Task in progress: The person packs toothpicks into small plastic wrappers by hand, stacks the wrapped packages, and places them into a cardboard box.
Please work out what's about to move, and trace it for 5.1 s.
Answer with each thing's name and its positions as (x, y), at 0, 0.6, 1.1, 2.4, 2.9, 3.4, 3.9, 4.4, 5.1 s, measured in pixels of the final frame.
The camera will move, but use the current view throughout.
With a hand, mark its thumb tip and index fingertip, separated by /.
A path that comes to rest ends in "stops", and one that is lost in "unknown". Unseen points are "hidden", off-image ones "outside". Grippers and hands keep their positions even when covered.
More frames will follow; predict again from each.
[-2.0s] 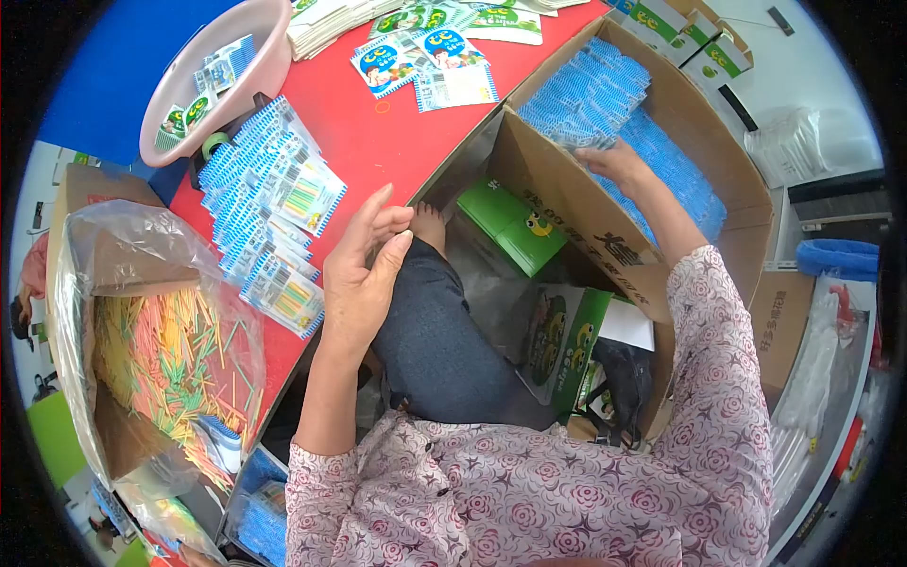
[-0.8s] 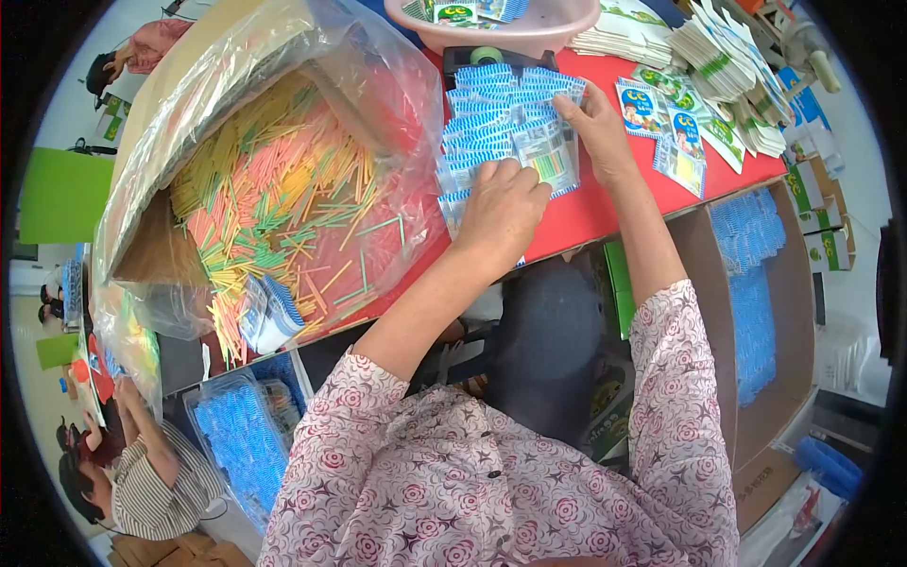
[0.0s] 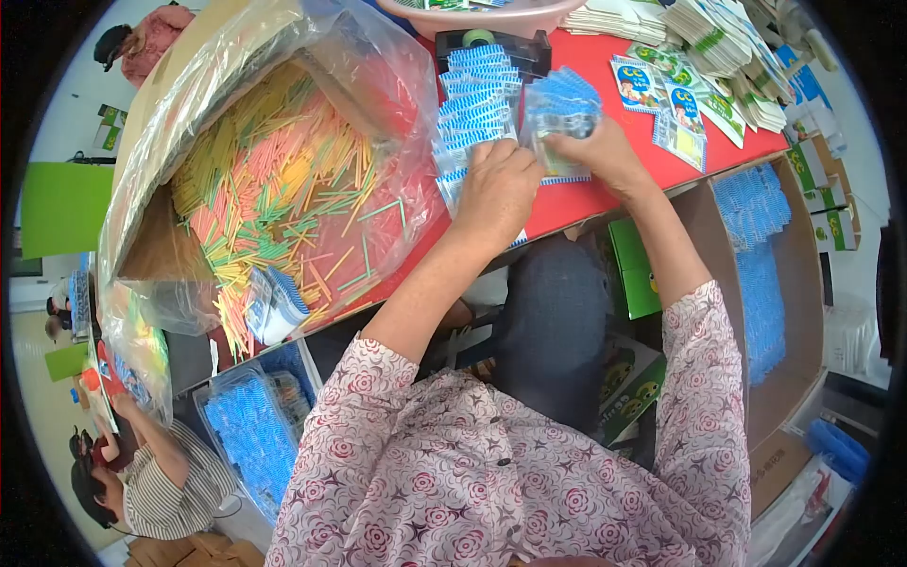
stack of blue-edged filled packets: (561, 122) (607, 136) (620, 138) (726, 246) (713, 230) (713, 239) hidden hidden hidden
stack of blue-edged filled packets: (461, 156) (461, 156) (461, 156) (461, 156) (461, 156) (461, 156) (461, 156) (461, 156) (483, 205)
left hand: (533, 184)/(537, 175) (609, 184)/(587, 109) (635, 185)/(611, 98) (716, 269)/(728, 252) (712, 266)/(722, 250) (706, 264)/(715, 247) (700, 246)/(708, 227) (480, 243)/(430, 194) (477, 233)/(404, 176)
right hand: (548, 141)/(554, 114) (598, 167)/(595, 133) (628, 159)/(641, 124) (727, 261)/(738, 248) (707, 250)/(731, 236) (707, 263)/(725, 255) (720, 261)/(720, 259) (591, 202)/(587, 166) (513, 179)/(505, 163)

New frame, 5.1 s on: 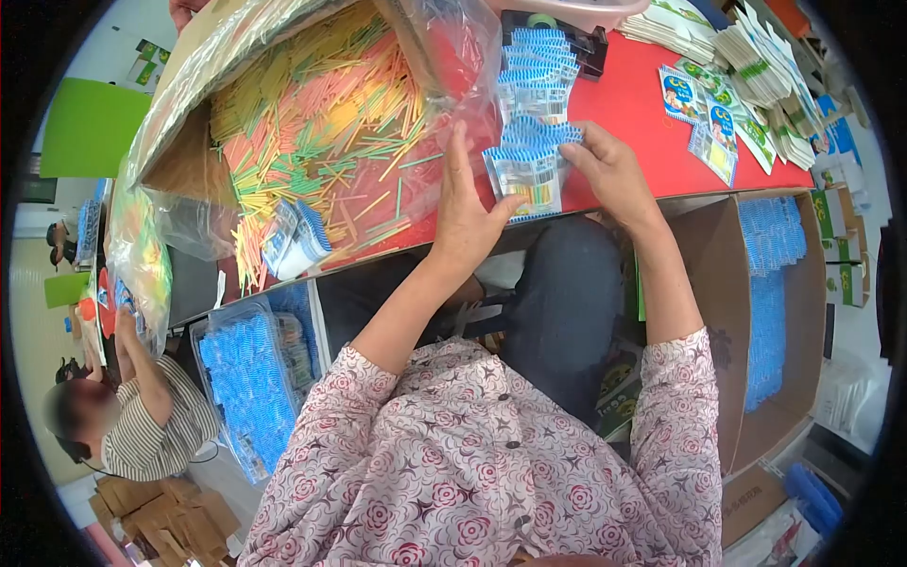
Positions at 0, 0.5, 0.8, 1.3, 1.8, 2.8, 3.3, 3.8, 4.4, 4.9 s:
stack of blue-edged filled packets: (527, 170) (543, 165) (556, 169) (715, 224) (814, 281) (753, 266) (749, 255) (756, 254) (756, 254) hidden
left hand: (518, 194)/(459, 126) (540, 207)/(516, 129) (556, 205)/(535, 128) (665, 234)/(705, 163) (790, 262)/(822, 227) (737, 249)/(752, 247) (739, 251)/(750, 248) (738, 251)/(747, 247) (731, 253)/(742, 244) (552, 160)/(515, 101)
right hand: (561, 149)/(554, 134) (545, 189)/(551, 140) (552, 201)/(556, 157) (690, 243)/(706, 200) (804, 282)/(812, 266) (734, 279)/(745, 264) (731, 262)/(746, 252) (723, 272)/(728, 264) (733, 275)/(736, 265) (628, 131)/(633, 104)

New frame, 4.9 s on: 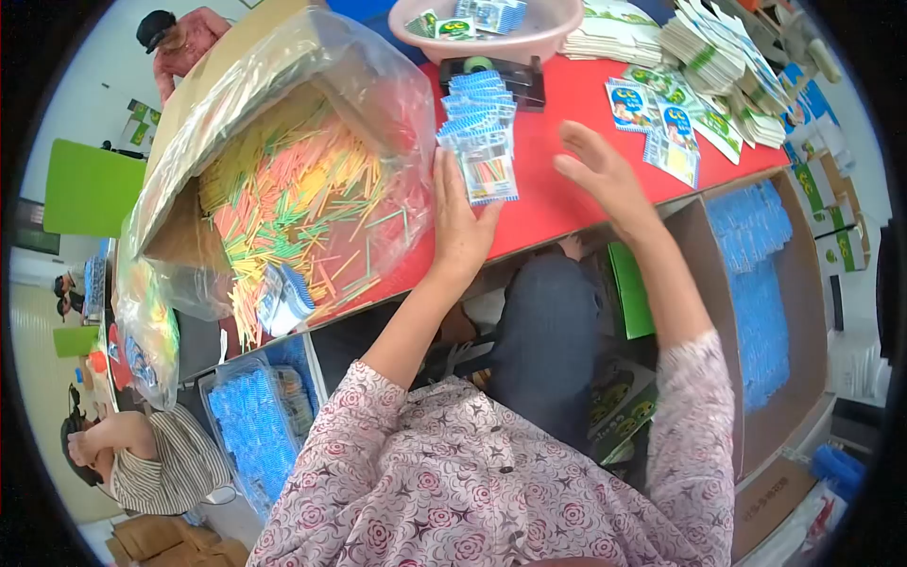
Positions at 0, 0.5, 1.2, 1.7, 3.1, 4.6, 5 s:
stack of blue-edged filled packets: (480, 139) (481, 136) (494, 138) (503, 149) (505, 157) (695, 250) (781, 278)
left hand: (498, 201)/(452, 152) (488, 175)/(436, 119) (507, 189)/(447, 106) (507, 214)/(455, 108) (513, 210)/(491, 132) (686, 301)/(698, 175) (761, 324)/(786, 210)
right hand: (561, 159)/(568, 129) (476, 111)/(489, 100) (486, 182)/(495, 127) (493, 196)/(496, 145) (503, 199)/(514, 102) (695, 293)/(727, 211) (784, 307)/(816, 260)

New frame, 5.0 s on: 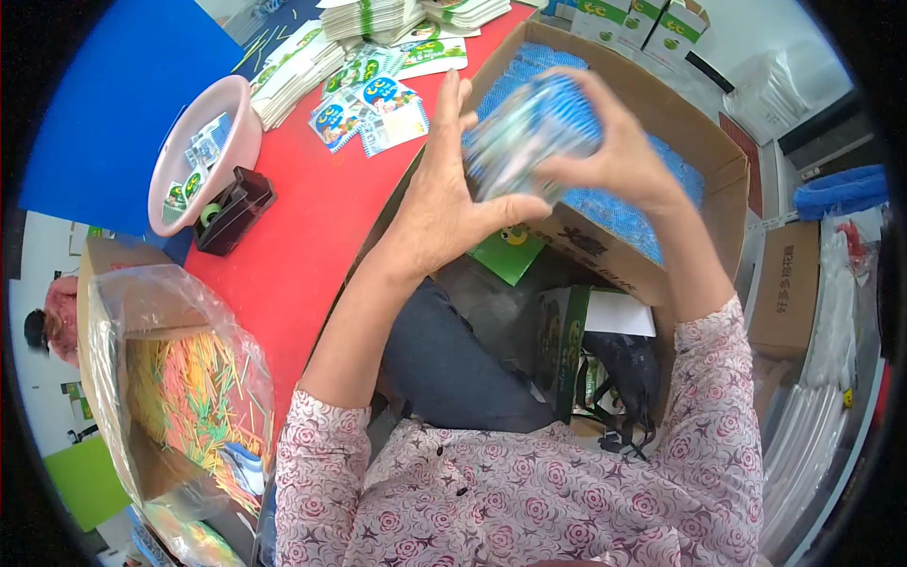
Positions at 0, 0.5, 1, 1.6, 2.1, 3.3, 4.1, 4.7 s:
stack of blue-edged filled packets: (530, 137) (617, 101) (594, 99) (591, 99) (593, 100) hidden hidden hidden
clear plastic bag of colorful sticks: (184, 383) (184, 383) (184, 383) (184, 383) (184, 383) (184, 383) (203, 391) (204, 387)
left hand: (533, 209)/(449, 82) (512, 210)/(518, 169) (512, 204)/(519, 171) (512, 205)/(517, 170) (513, 205)/(518, 170) (234, 441)/(225, 433) (244, 504)/(232, 508) (245, 495)/(226, 504)
right hand: (547, 165)/(553, 77) (615, 100)/(627, 66) (590, 99)/(602, 68) (578, 99)/(604, 69) (577, 109)/(607, 96) (240, 323)/(233, 316) (254, 487)/(230, 491) (249, 476)/(232, 490)

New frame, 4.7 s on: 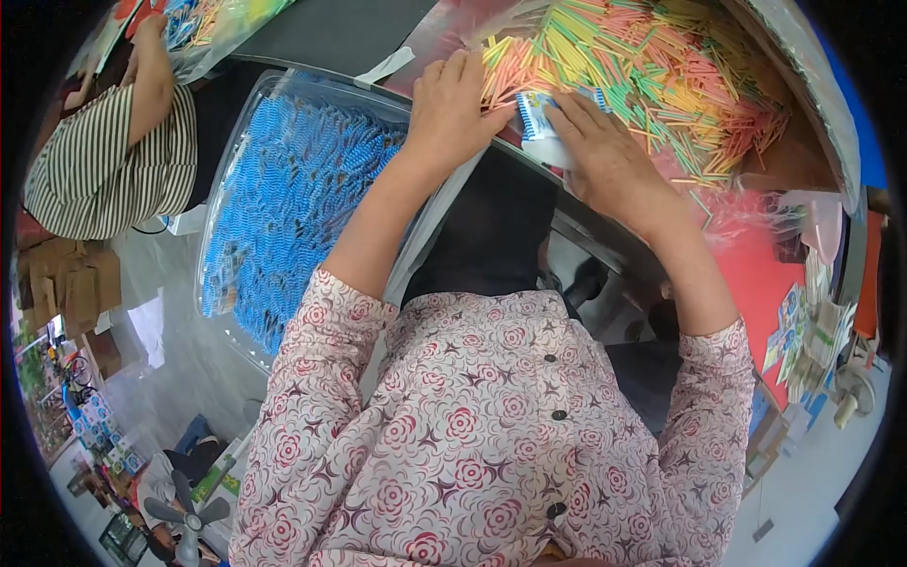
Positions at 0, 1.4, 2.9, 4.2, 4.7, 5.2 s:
bundle of empty white-and-blue wrappers: (557, 126) (666, 202) (684, 214) stops
clear plastic bag of colorful sticks: (645, 78) (653, 101) (672, 104) (667, 98) (662, 103) (663, 112)
left hand: (506, 107)/(481, 57) (615, 112)/(583, 83) (633, 98)/(629, 101) (564, 133)/(559, 125) (530, 125)/(524, 123) (568, 109)/(598, 101)
right hand: (582, 160)/(552, 107) (680, 242)/(681, 192) (665, 136)/(668, 122) (595, 140)/(591, 122) (647, 154)/(647, 143) (606, 176)/(616, 174)

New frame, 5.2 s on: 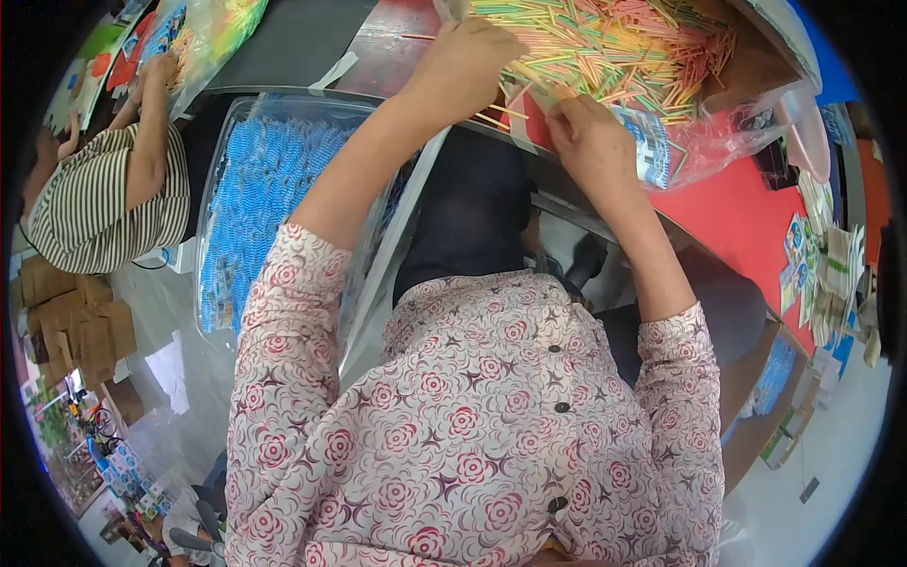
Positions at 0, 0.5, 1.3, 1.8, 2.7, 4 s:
clear plastic bag of colorful sticks: (609, 60) (597, 50) (599, 43) (596, 42) (589, 61) (586, 60)
left hand: (494, 63)/(521, 49) (473, 48)/(478, 50) outside outside (479, 67)/(498, 58) (470, 102)/(491, 103)
right hand: (551, 118)/(562, 116) (594, 90)/(596, 90) (580, 106)/(578, 97) (497, 104)/(478, 77) (501, 95)/(507, 86) (565, 91)/(565, 74)

